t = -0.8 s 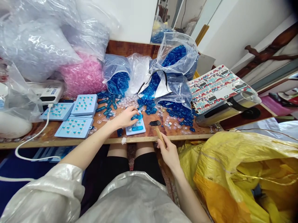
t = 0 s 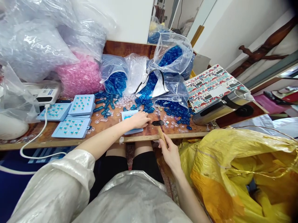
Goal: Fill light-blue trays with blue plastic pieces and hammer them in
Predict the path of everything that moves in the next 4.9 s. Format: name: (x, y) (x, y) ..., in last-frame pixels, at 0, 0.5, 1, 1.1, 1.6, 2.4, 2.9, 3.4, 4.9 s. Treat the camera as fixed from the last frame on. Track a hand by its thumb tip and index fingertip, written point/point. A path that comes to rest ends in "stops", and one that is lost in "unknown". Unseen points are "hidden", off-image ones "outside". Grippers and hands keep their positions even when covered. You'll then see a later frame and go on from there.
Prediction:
wooden-handled hammer: (162, 136) (162, 136) (161, 136) (161, 137) (149, 130) (148, 129) (151, 131) (156, 130) (156, 134)
small blue plastic piece: hidden (144, 113) (135, 122) stops
left hand: (147, 123)/(149, 123) (143, 117)/(144, 114) (137, 126)/(137, 122) (136, 127)/(136, 122) (135, 127)/(134, 121) (133, 125)/(133, 122) (131, 119)/(133, 116) (107, 114)/(112, 110) (120, 123)/(122, 122)
right hand: (161, 140)/(161, 133) (161, 140)/(161, 134) (160, 141)/(159, 134) (160, 141)/(160, 134) (149, 134)/(147, 125) (146, 134)/(144, 125) (151, 134)/(149, 126) (154, 132)/(152, 126) (153, 135)/(151, 133)

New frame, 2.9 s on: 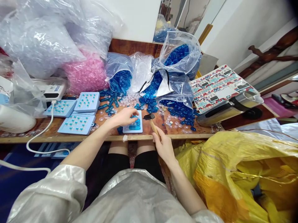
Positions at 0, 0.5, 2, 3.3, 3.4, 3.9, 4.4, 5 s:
wooden-handled hammer: (156, 131) (160, 130) (160, 134) (148, 127) (149, 127) (150, 129) stops
left hand: (136, 117)/(137, 115) (111, 112)/(116, 108) (125, 121)/(126, 120) (130, 120)/(132, 118) stops
right hand: (155, 134)/(153, 126) (158, 132)/(156, 125) (158, 135)/(155, 132) (146, 129)/(145, 121) (147, 130)/(146, 123) (148, 133)/(148, 125) stops

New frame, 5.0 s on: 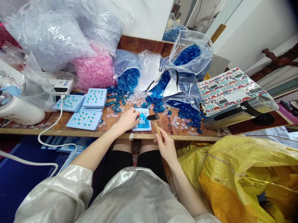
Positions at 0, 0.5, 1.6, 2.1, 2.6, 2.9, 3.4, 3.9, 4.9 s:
wooden-handled hammer: (158, 131) (156, 132) (164, 137) (157, 135) (160, 135) (161, 133) (159, 134) (160, 135) (162, 134)
light-blue tray with blue pieces: (142, 120) (141, 120) (142, 119) (141, 121) (145, 118) (87, 174) (65, 190) (69, 181) (69, 181)
light-blue tray with green dots: (95, 97) (95, 97) (95, 97) (95, 97) (95, 97) (95, 97) (95, 97) (94, 97) (148, 122)
left hand: (138, 119)/(139, 117) (134, 118)/(137, 118) (137, 116)/(135, 111) (137, 116)/(135, 111) (141, 117)/(137, 107) (77, 175)/(85, 157) (76, 189)/(70, 194) (89, 114)/(90, 102) (148, 134)/(150, 125)
right hand: (157, 135)/(156, 127) (155, 135)/(154, 127) (162, 126)/(158, 124) (157, 122)/(154, 122) (160, 121)/(158, 122) (160, 122)/(159, 122) (159, 122)/(158, 122) (160, 122)/(158, 121) (166, 123)/(164, 121)

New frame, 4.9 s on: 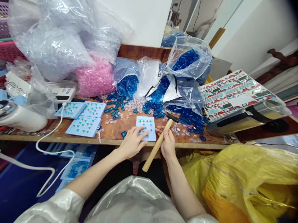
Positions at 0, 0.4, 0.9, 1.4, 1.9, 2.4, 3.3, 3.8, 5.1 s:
wooden-handled hammer: (160, 141) (158, 142) (158, 141) (150, 128) (157, 129) (161, 133) (160, 128) (160, 129) (164, 135)
left hand: (145, 142)/(147, 132) (125, 122)/(129, 118) (139, 122)/(140, 120) (139, 122)/(139, 120) (120, 115)/(123, 116) (144, 122)/(144, 121) (142, 122)/(144, 119) (128, 117)/(131, 113) (134, 123)/(137, 120)
right hand: (164, 130)/(162, 128) (162, 129)/(160, 127) (162, 128)/(160, 127) (150, 130)/(148, 124) (157, 132)/(154, 127) (160, 135)/(158, 131) (158, 130)/(156, 123) (159, 132)/(157, 126) (162, 138)/(161, 133)

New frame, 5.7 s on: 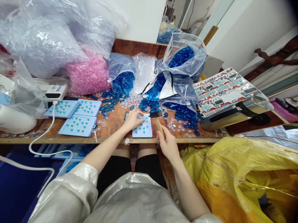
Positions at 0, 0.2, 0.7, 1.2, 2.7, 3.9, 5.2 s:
left hand: (144, 120)/(143, 117) (144, 120)/(143, 117) (127, 107)/(130, 104) (122, 108)/(124, 109) (148, 119)/(149, 118) (146, 119)/(148, 115) (138, 121)/(140, 118)

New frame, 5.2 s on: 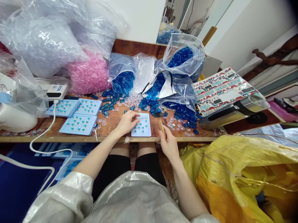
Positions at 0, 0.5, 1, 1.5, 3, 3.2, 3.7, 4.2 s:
wooden-handled hammer: (162, 129) (163, 130) (160, 129) (161, 128) (155, 130) stops
left hand: (138, 120)/(140, 117) (147, 122)/(147, 120) (148, 122)/(147, 120) (144, 118)/(146, 114) (142, 125)/(142, 123) (142, 125)/(141, 122) (142, 125)/(141, 119) (142, 125)/(142, 119)
right hand: (161, 132)/(160, 125) (161, 133)/(160, 126) (159, 132)/(157, 124) (161, 131)/(160, 123) (154, 133)/(153, 124) stops

